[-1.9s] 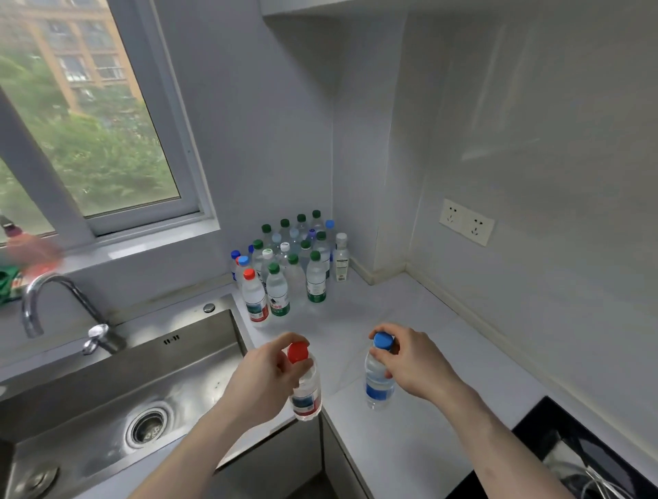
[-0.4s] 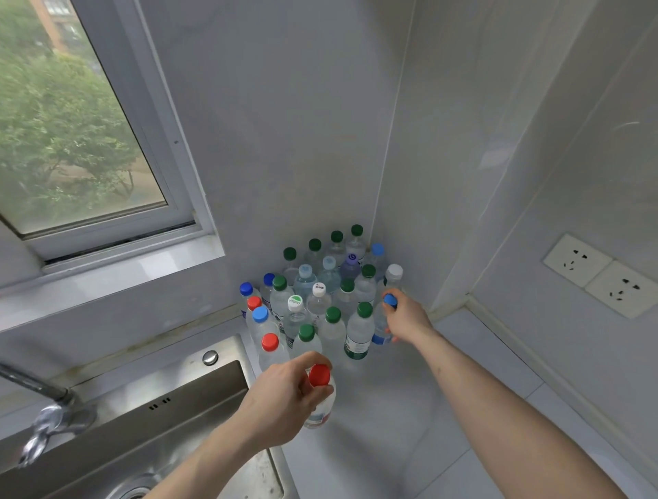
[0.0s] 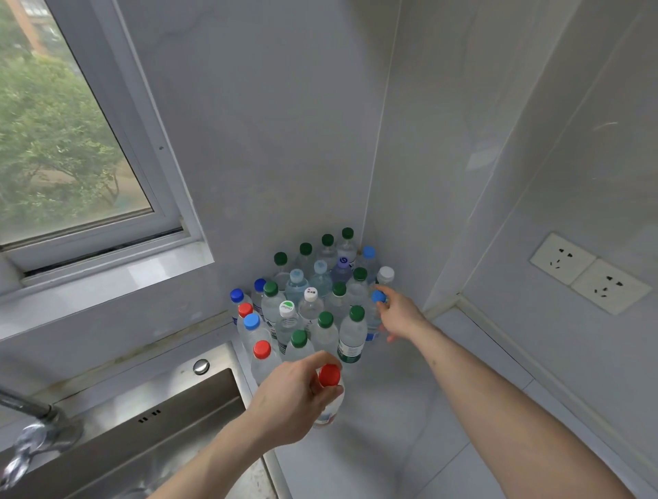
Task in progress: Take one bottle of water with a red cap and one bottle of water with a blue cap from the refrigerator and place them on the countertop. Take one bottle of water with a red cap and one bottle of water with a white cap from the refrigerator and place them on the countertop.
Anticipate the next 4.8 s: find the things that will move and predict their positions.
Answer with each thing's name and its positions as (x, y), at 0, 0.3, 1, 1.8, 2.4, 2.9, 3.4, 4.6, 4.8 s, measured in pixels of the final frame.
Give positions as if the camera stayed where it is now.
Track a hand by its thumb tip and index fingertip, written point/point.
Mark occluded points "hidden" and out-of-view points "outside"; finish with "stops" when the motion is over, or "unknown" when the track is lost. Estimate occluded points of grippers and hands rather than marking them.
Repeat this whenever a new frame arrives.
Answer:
red-capped water bottle: (329, 399) (373, 385) (406, 322) (394, 330) (394, 330) hidden hidden hidden hidden
left hand: (342, 382)/(339, 368) (392, 365)/(386, 352) (413, 301)/(418, 291) (464, 320)/(470, 301) unknown
right hand: (380, 302)/(374, 284) (437, 332)/(424, 297) (509, 396)/(499, 363) (561, 468)/(561, 427) unknown

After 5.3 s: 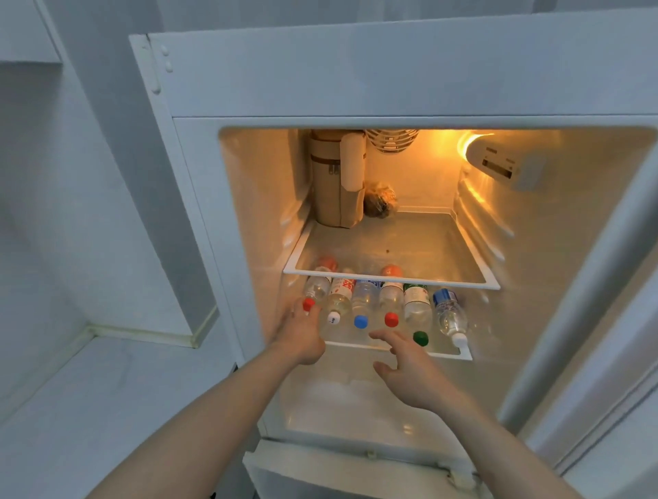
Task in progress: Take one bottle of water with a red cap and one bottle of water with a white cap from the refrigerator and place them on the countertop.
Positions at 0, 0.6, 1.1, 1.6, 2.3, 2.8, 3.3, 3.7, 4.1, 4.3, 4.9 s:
red-capped water bottle: (318, 285) (318, 285) (313, 301) (313, 313) (296, 352) outside outside hidden hidden hidden hidden
white-capped bottle of pale amber drink: (340, 296) (340, 296) (340, 296) (342, 307) (343, 318) (284, 483) outside hidden hidden hidden hidden
left hand: (317, 339)/(317, 305) (312, 332)/(316, 299) (304, 344)/(315, 311) (304, 363)/(318, 337) (292, 336)/(288, 330) outside unknown
right hand: (373, 361)/(368, 331) (349, 334)/(342, 304) (347, 344)/(330, 305) (342, 350)/(340, 326) (341, 310)/(341, 307) (267, 459)/(266, 458) outside unknown

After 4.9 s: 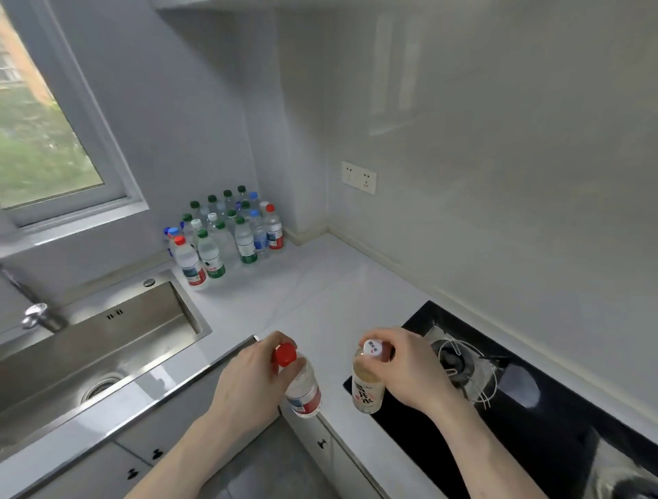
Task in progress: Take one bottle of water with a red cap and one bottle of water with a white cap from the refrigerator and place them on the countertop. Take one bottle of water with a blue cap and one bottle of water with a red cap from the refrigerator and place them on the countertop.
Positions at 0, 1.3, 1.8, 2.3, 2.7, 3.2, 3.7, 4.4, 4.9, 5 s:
red-capped water bottle: (299, 385) (193, 274) (194, 268) (193, 265) (193, 263) (182, 258) (182, 258) hidden hidden hidden
white-capped bottle of pale amber drink: (368, 381) (231, 261) (221, 254) (213, 254) (210, 253) (207, 255) (207, 255) hidden hidden hidden
left hand: (302, 356)/(293, 352) (195, 257)/(190, 254) (195, 249)/(190, 247) (193, 247)/(187, 244) (194, 246)/(188, 243) (182, 253)/(181, 242) (193, 268)/(202, 255) (301, 420)/(332, 404) unknown
right hand: (362, 359)/(362, 352) (229, 249)/(231, 244) (218, 243)/(218, 241) (208, 241)/(208, 239) (206, 242)/(211, 233) (210, 252)/(217, 236) (212, 277)/(226, 258) outside/(354, 477) unknown

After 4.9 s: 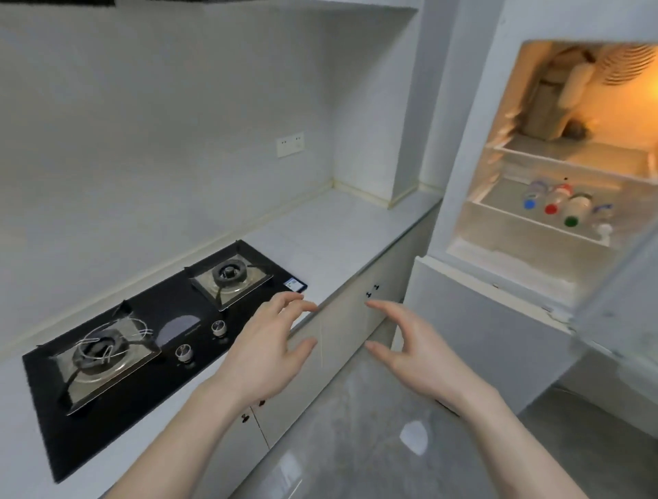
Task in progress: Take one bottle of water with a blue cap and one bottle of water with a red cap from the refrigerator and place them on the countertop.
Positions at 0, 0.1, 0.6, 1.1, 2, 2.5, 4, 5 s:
blue-capped water bottle: (535, 194) (535, 194) (535, 194) (535, 194) (535, 194) (535, 194) (520, 189) (464, 222)
red-capped water bottle: (558, 198) (558, 198) (558, 198) (558, 198) (558, 198) (558, 198) (554, 198) (492, 211)
left hand: (314, 336)/(316, 306) (347, 323)/(349, 295) (462, 259)/(469, 239) (479, 217)/(488, 204) (531, 208)/(536, 196) (530, 215)/(540, 201) (521, 195)/(524, 196) (467, 208)/(468, 205)
right hand: (368, 341)/(367, 301) (404, 331)/(404, 290) (514, 270)/(524, 241) (529, 223)/(540, 198) (561, 205)/(571, 191) (557, 204)/(565, 190) (537, 206)/(547, 197) (491, 194)/(494, 188)

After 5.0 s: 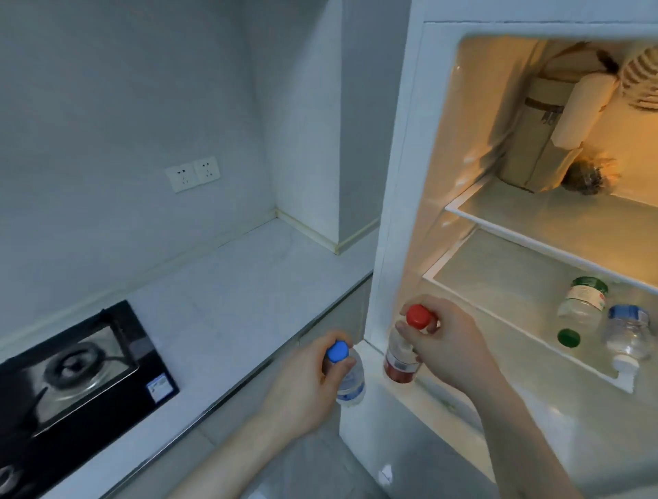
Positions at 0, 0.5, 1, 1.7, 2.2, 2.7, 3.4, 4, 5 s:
blue-capped water bottle: (347, 376) outside outside hidden hidden hidden hidden hidden hidden
red-capped water bottle: (406, 348) outside outside outside hidden hidden hidden hidden hidden
left hand: (347, 357)/(349, 354) outside outside unknown
right hand: (399, 325)/(404, 317) outside outside unknown

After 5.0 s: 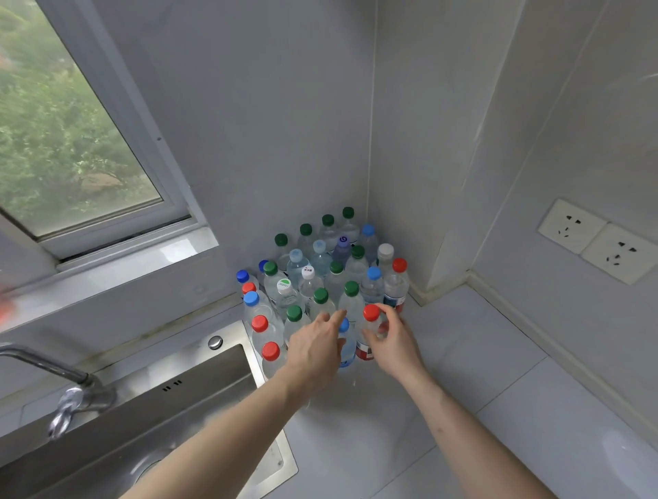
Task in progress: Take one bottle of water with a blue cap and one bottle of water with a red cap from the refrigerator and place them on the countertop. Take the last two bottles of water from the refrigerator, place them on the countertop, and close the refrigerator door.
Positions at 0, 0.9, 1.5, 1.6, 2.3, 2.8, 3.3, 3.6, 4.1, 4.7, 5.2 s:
left hand: (342, 334)/(343, 304) (289, 492)/(306, 461) outside unknown
right hand: (365, 329)/(373, 309) outside/(382, 492) unknown

